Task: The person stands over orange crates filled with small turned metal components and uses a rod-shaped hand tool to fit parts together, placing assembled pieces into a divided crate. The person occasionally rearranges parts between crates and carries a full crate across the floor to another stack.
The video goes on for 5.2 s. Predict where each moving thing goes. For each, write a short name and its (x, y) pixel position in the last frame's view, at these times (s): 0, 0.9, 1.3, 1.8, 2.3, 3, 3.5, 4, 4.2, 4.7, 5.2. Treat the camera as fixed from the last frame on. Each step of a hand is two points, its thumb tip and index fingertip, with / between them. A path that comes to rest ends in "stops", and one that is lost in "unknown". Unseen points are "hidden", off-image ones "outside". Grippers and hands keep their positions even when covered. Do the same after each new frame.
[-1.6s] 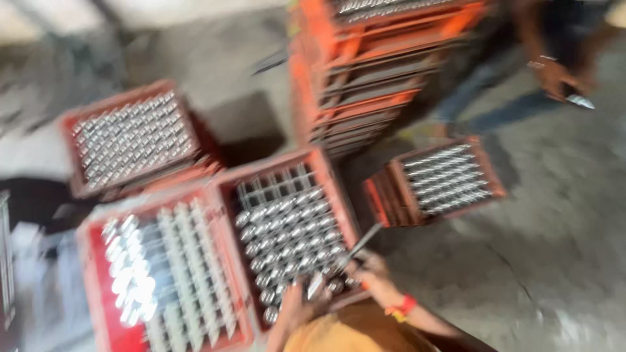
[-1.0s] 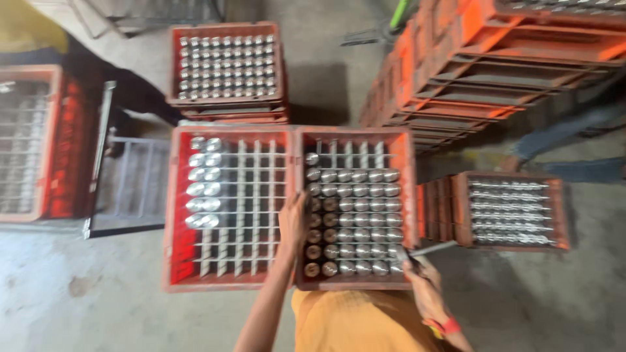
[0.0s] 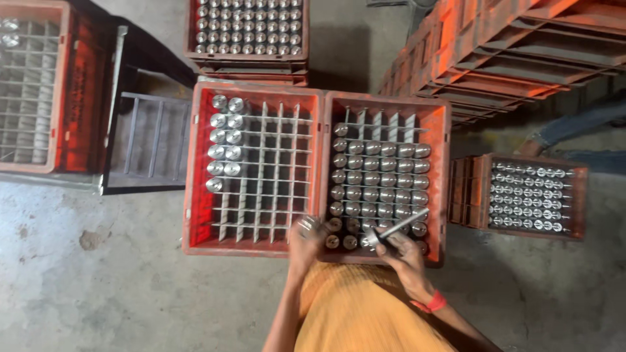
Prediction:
rod-shaped metal tool with pronged head: (391, 231) (429, 239) (475, 216) (444, 232) (409, 231) (416, 247) (485, 226) (465, 241) (434, 233) (395, 233) (400, 240)
shiny metal cylinder: (308, 228) (397, 260) (350, 120) (348, 108) stops
shiny metal cylinder: (214, 184) (214, 184) (214, 184) (214, 184) (213, 203) (387, 261) (360, 140) (362, 127) stops
shiny metal cylinder: (232, 168) (232, 168) (232, 168) (232, 168) (232, 168) (232, 168) (232, 168) (232, 168) (237, 162) (271, 218) (373, 255)
left hand: (331, 222)/(322, 229) (404, 278)/(394, 265) (344, 142)/(346, 110) (250, 192)/(242, 176) (226, 208)/(207, 194) (404, 275)/(391, 253) (355, 152)/(353, 125) (268, 190)/(263, 167) (242, 170)/(228, 154) (286, 206)/(281, 206) (389, 261)/(375, 249)
right hand: (377, 249)/(378, 229) (417, 265)/(412, 243) (455, 229)/(461, 211) (424, 244)/(425, 232) (392, 245)/(395, 227) (404, 269)/(399, 244) (466, 237)/(468, 226) (446, 251)/(445, 237) (417, 246)/(416, 234) (379, 250)/(379, 231) (388, 262)/(383, 236)

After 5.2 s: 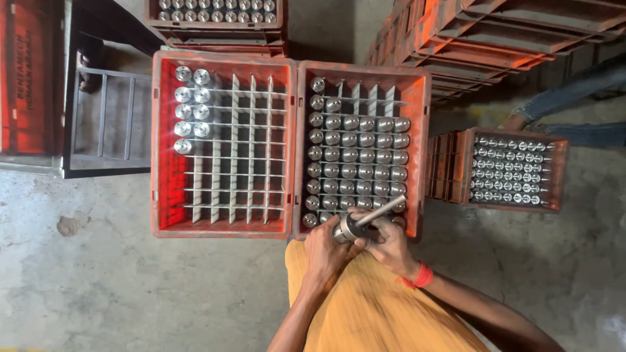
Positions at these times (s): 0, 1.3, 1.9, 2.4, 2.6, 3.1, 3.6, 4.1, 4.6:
rod-shaped metal tool with pronged head: (368, 218) (412, 210) (369, 204) (376, 216) (388, 221) (452, 204) (438, 215) (385, 214) (360, 213)
shiny metal cylinder: (341, 234) (336, 85) stops
shiny metal cylinder: (183, 147) (184, 144) (221, 192) (344, 235) (364, 239) (349, 108) (354, 104) stops
shiny metal cylinder: (202, 130) (202, 130) (202, 130) (202, 130) (202, 130) (202, 130) (202, 130) (189, 147) (313, 237)
left hand: (357, 239)/(344, 228) (195, 156)/(172, 140) (249, 186)/(237, 191) (355, 237)/(344, 228) (377, 250)/(366, 231) (338, 119)/(353, 92) (231, 146)/(213, 132) (197, 156)/(173, 141) (328, 240)/(319, 234)
right hand: (356, 240)/(351, 215) (395, 222)/(394, 209) (353, 224)/(354, 204) (362, 240)/(359, 216) (379, 246)/(373, 223) (433, 215)/(437, 199) (419, 228)/(419, 214) (370, 230)/(372, 213) (347, 241)/(344, 215)

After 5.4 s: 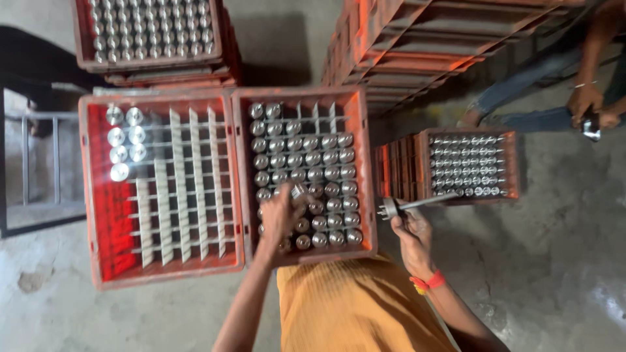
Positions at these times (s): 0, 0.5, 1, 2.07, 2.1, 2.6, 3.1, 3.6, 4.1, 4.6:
rod-shaped metal tool with pronged head: (411, 204) (413, 221) (357, 218) (343, 243) (345, 241) (425, 204) (408, 228) (372, 240) (316, 225) (357, 234)
shiny metal cylinder: (298, 193) (290, 109) stops
shiny metal cylinder: (119, 172) (119, 172) (125, 167) (315, 263) (318, 262) (310, 131) (309, 125) stops
shiny metal cylinder: (138, 153) (138, 153) (138, 153) (138, 153) (138, 153) (138, 153) (138, 153) (130, 174) (278, 255) (328, 259)
left hand: (307, 193)/(294, 179) (279, 162)/(281, 151) (144, 168)/(121, 161) (330, 272)/(321, 258) (332, 273)/(324, 258) (308, 141)/(308, 117) (190, 155)/(159, 135) (149, 183)/(121, 168) (289, 260)/(282, 248) (342, 269)/(331, 253)
right hand: (392, 221)/(396, 201) (395, 236)/(398, 218) (341, 240)/(343, 219) (333, 267)/(328, 242) (336, 268)/(331, 243) (407, 217)/(411, 200) (392, 238)/(389, 230) (356, 248)/(354, 235) (305, 255)/(301, 229) (349, 262)/(342, 238)

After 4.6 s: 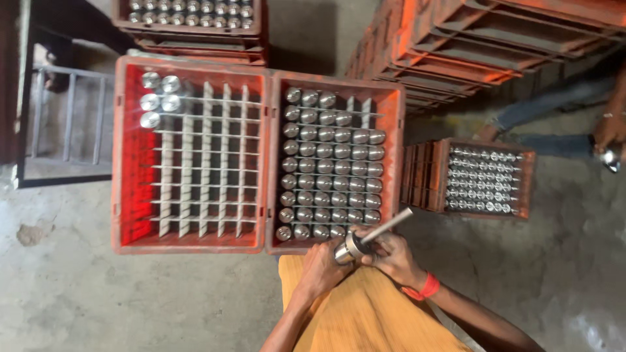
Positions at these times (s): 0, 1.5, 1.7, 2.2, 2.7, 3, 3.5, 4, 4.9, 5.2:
rod-shaped metal tool with pronged head: (376, 233) (385, 228) (377, 234) (365, 229) (379, 242) (362, 223) (371, 226) (442, 220) (375, 242) (346, 215)
shiny metal cylinder: (344, 253) (343, 102) stops
shiny metal cylinder: (150, 120) (150, 120) (150, 120) (157, 120) (176, 139) (287, 208) (344, 243) (357, 124) stops
shiny metal cylinder: (170, 104) (170, 104) (170, 104) (170, 104) (170, 104) (170, 104) (170, 104) (170, 104) (147, 133) (280, 214)
left hand: (357, 265)/(346, 248) (159, 118)/(139, 103) (142, 122)/(135, 119) (194, 134)/(185, 107) (186, 150)/(165, 132) (303, 213)/(301, 203) (346, 258)/(348, 236) (339, 136)/(356, 118) (157, 145)/(137, 125) (294, 216)/(287, 209)
right hand: (364, 259)/(359, 235) (367, 243)/(371, 225) (358, 250)/(362, 233) (348, 246)/(350, 227) (361, 257)/(364, 241) (345, 243)/(347, 222) (359, 249)/(358, 225) (421, 228)/(427, 214) (357, 254)/(362, 237) (328, 238)/(330, 215)

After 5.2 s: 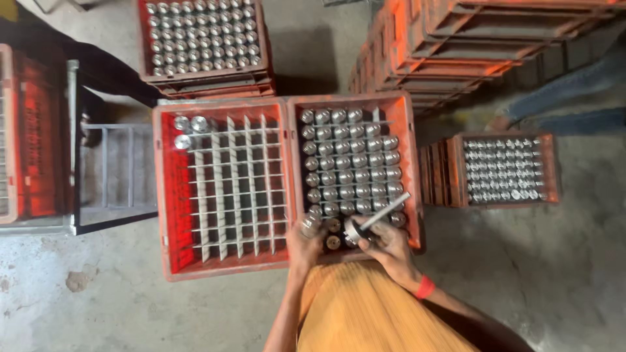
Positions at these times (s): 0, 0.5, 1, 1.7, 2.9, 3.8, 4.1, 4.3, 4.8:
rod-shaped metal tool with pronged head: (374, 218) (393, 234) (460, 218) (440, 234) (400, 238) (452, 228) (442, 237) (430, 237) (390, 224)
shiny metal cylinder: (311, 226) (369, 253) (379, 134) (390, 127) stops
shiny metal cylinder: (183, 142) (183, 142) (183, 142) (183, 140) (371, 253) (373, 113) stops
shiny metal cylinder: (199, 123) (199, 123) (199, 123) (199, 123) (199, 123) (199, 123) (199, 123) (201, 122) (290, 213)
left hand: (325, 227)/(317, 221) (383, 263)/(367, 251) (376, 145)/(376, 121) (192, 145)/(170, 128) (382, 265)/(377, 244) (315, 161)/(321, 149) (213, 132)/(187, 120) (215, 117)/(195, 116) (310, 210)/(307, 214)
right hand: (361, 242)/(359, 220) (386, 257)/(379, 235) (441, 228)/(445, 213) (421, 242)/(422, 228) (387, 261)/(382, 237) (433, 238)/(435, 224) (421, 248)/(422, 233) (410, 251)/(411, 237) (373, 245)/(373, 225)

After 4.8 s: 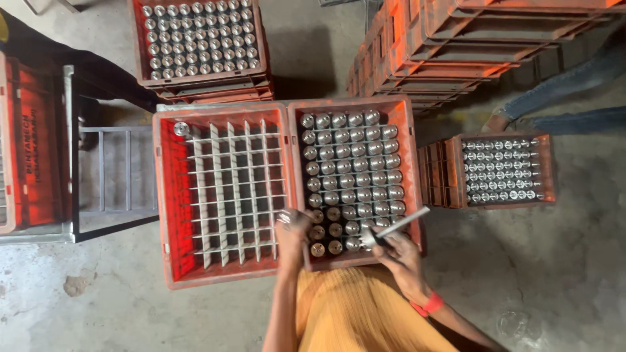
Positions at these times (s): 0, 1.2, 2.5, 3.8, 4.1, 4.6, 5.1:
rod-shaped metal tool with pronged head: (390, 229) (477, 234) (409, 237) (421, 214) (432, 250) (381, 286) (370, 256)
shiny metal cylinder: (291, 219) (388, 117) stops
shiny metal cylinder: (182, 129) (182, 129) (203, 192) (284, 257) (279, 254) stops
left hand: (311, 215)/(308, 219) (379, 131)/(392, 108) (218, 192)/(213, 176) (288, 256)/(288, 245) (265, 246)/(260, 239) (326, 282)/(329, 245) (324, 258)/(330, 247)
right hand: (374, 250)/(374, 230) (455, 243)/(459, 227) (391, 254)/(393, 235) (406, 229)/(407, 218) (418, 262)/(419, 253) (372, 273)/(358, 271) (353, 241)/(345, 245)

